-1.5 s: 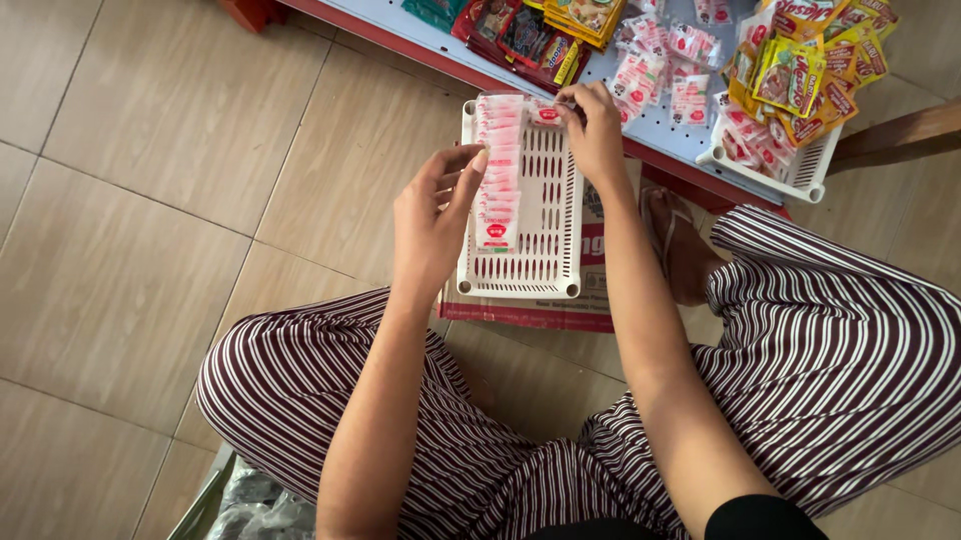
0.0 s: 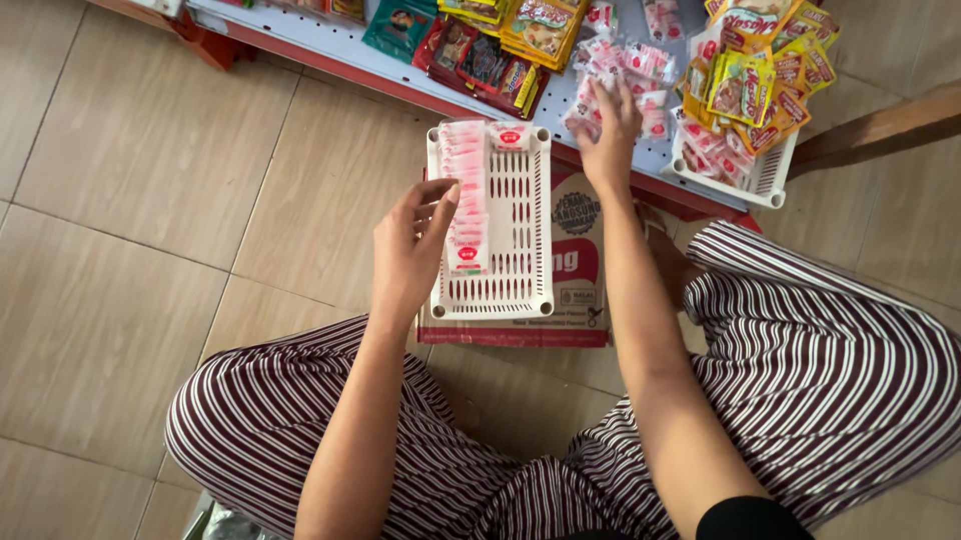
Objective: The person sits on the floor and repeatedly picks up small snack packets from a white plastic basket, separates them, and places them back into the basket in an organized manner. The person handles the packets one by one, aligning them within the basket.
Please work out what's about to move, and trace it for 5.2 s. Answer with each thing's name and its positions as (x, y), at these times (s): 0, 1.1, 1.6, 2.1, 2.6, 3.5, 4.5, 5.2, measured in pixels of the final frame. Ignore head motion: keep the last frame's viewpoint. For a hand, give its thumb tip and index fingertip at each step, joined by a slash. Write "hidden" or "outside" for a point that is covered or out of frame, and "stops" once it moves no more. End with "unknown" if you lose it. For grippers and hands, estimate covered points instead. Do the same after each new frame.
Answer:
small white and red seasoning sachet: hidden (638, 103) (500, 177) (482, 207) (497, 196) (496, 201) (482, 185) (483, 237)
small white and red seasoning sachet: hidden hidden hidden hidden (432, 204) (439, 213) (418, 214) (451, 232)
left hand: (456, 193)/(452, 183) (461, 210)/(461, 199) (423, 190)/(447, 164) (441, 216)/(447, 200) (441, 213)/(437, 191) (405, 197)/(436, 197) (442, 217)/(431, 194) (429, 203)/(455, 214)
right hand: (570, 126)/(595, 82) (650, 116)/(657, 111) (522, 175)/(515, 158) (483, 212)/(499, 169) (510, 192)/(504, 185) (518, 233)/(516, 216) (519, 192)/(520, 184) (517, 232)/(496, 227)

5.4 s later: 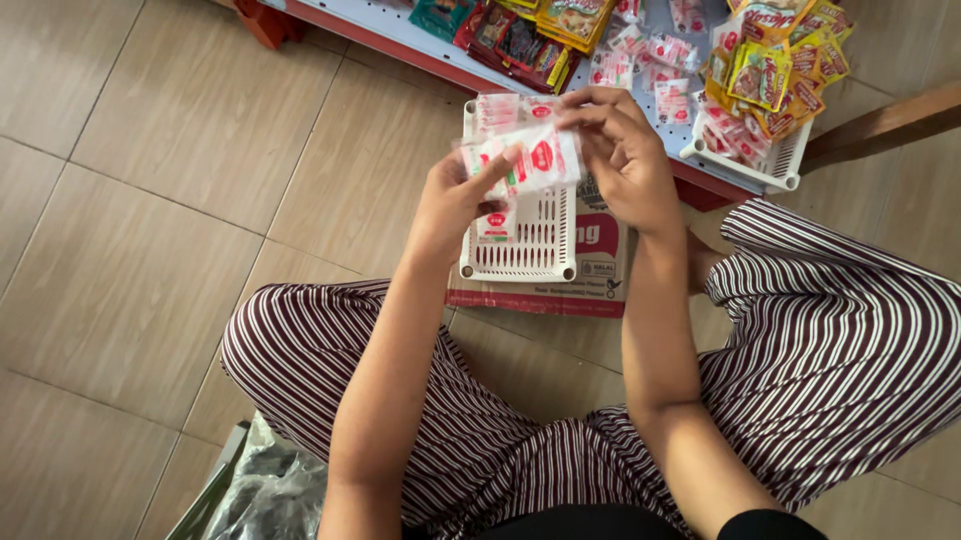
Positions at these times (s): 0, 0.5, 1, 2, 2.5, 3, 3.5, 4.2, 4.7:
small white and red seasoning sachet: (541, 158) (564, 116) (546, 112) (546, 109) (549, 109) hidden hidden (544, 111) hidden
small white and red seasoning sachet: (499, 165) (485, 125) (473, 114) (478, 119) (479, 120) (489, 123) (518, 160) (520, 150) (557, 120)
left hand: (511, 154)/(513, 153) (471, 126)/(471, 114) (455, 113)/(454, 104) (459, 116)/(462, 107) (461, 120)/(463, 108) (473, 130)/(471, 126) (503, 150)/(507, 140) (496, 146)/(495, 137) (463, 117)/(466, 114)
right hand: (580, 145)/(567, 130) (593, 108)/(595, 105) (558, 108)/(561, 108) (535, 132)/(576, 83) (546, 134)/(588, 80) (549, 133)/(551, 89) (548, 153)/(553, 136) (539, 157)/(553, 142) (570, 123)/(581, 125)

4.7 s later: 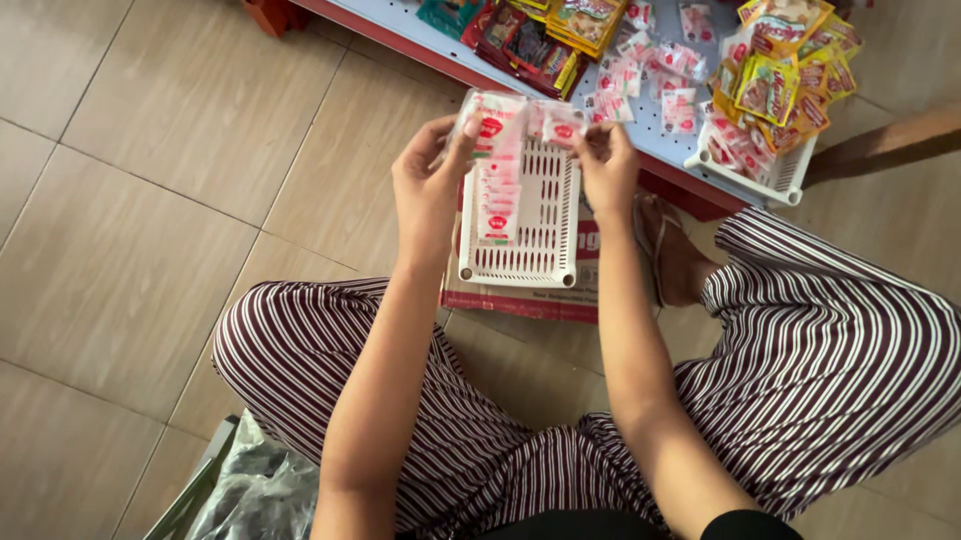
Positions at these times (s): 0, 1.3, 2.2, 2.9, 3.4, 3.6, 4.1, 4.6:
small white and red seasoning sachet: (562, 127) (557, 124) (499, 154) (499, 154) (499, 154) (499, 154) (499, 154) hidden
small white and red seasoning sachet: (491, 126) (488, 100) outside outside outside outside outside (299, 319)
left hand: (471, 126)/(474, 121) (476, 128)/(482, 124) (261, 170)/(257, 151) (134, 203)/(162, 177) (133, 194)/(155, 171) (127, 189)/(161, 177) (153, 166)/(183, 147) (397, 144)/(412, 123)
right hand: (575, 131)/(585, 133) (569, 127)/(582, 114) (366, 92)/(321, 108) (205, 187)/(205, 171) (206, 164)/(196, 170) (214, 167)/(222, 178) (256, 181)/(261, 167) (470, 146)/(471, 154)

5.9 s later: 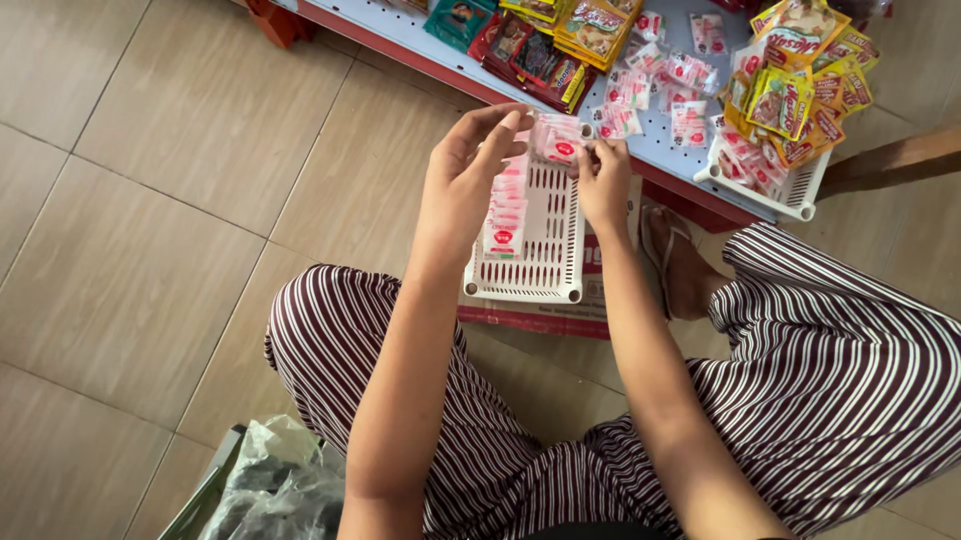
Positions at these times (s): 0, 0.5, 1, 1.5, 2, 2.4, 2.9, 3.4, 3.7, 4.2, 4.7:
small white and red seasoning sachet: (616, 120) (616, 120) (616, 120) (616, 120) (616, 120) (609, 133) (643, 160) (598, 209) (633, 183) (634, 167) (558, 188)
small white and red seasoning sachet: (628, 90) (628, 90) (628, 90) (628, 90) (628, 90) (630, 100) (615, 156) (551, 231) (559, 226) (538, 213) (536, 215)
left hand: (508, 121)/(522, 108) (509, 126)/(522, 114) (510, 130)/(524, 114) (513, 131)/(523, 120) (510, 128)/(523, 120) (510, 130)/(523, 121) (518, 157)/(526, 147) (524, 190)/(530, 193) (530, 186)/(532, 185) (507, 163)/(523, 165) (505, 161)/(520, 175)
right hand: (577, 148)/(582, 151) (560, 155)/(583, 139) (558, 158)/(579, 130) (564, 154)/(584, 128) (620, 131)/(633, 85) (613, 149)/(605, 113) (643, 157)/(638, 141) (578, 210)/(582, 183) (608, 198)/(622, 170) (617, 191)/(643, 174) (546, 222)/(542, 190)

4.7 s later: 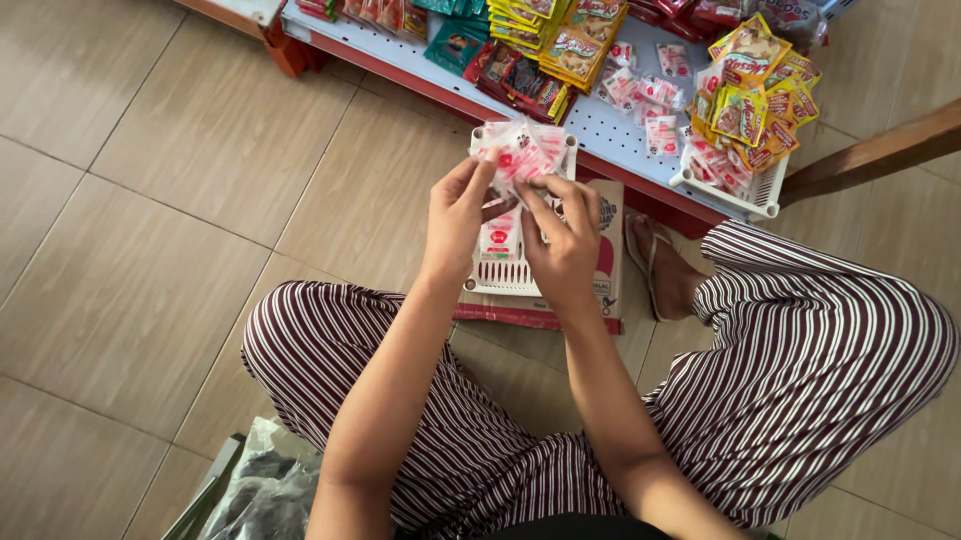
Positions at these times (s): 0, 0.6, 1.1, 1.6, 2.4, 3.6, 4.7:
small white and red seasoning sachet: (529, 165) (517, 170) (523, 163) (523, 157) (549, 181) (548, 161) (547, 164)
small white and red seasoning sachet: (500, 160) (505, 154) (515, 159) (517, 155) (523, 174) (474, 143) (481, 149)
left hand: (490, 159)/(503, 172) (506, 164)/(512, 182) (517, 174)/(523, 187) (522, 174)/(528, 176) (521, 173)/(532, 170) (463, 137)/(479, 139) (468, 140)/(483, 143)
right hand: (525, 211)/(520, 180) (503, 211)/(535, 161) (520, 203)/(542, 158) (530, 193)/(537, 161) (562, 192)/(562, 188) (555, 170)/(567, 169) (557, 170)/(569, 169)

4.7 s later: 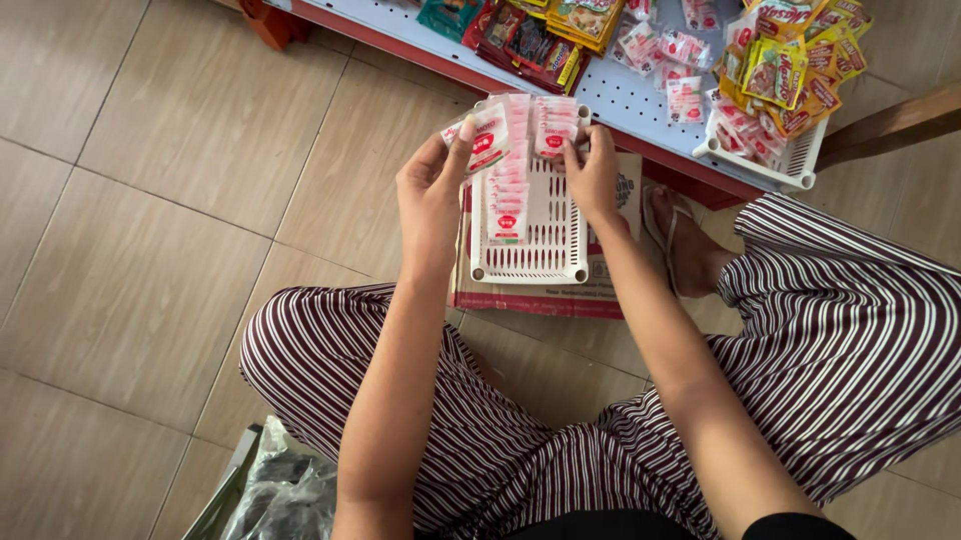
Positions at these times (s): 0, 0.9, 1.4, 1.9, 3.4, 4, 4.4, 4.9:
small white and red seasoning sachet: (480, 143) (484, 147) (480, 145) (481, 158) (548, 152) (547, 147) stops
left hand: (465, 131)/(483, 131) (472, 138)/(487, 136) (466, 133)/(484, 130) (463, 138)/(481, 136) (468, 145)/(484, 133) (476, 147)/(490, 138) (481, 145)/(496, 138) (485, 146)/(502, 139)
right hand: (567, 142)/(579, 140) (549, 152)/(583, 110) (553, 151)/(597, 103) (565, 111)/(562, 97) (555, 161)/(563, 159) (541, 169)/(576, 119) (537, 165)/(582, 111) (544, 168)/(573, 109)

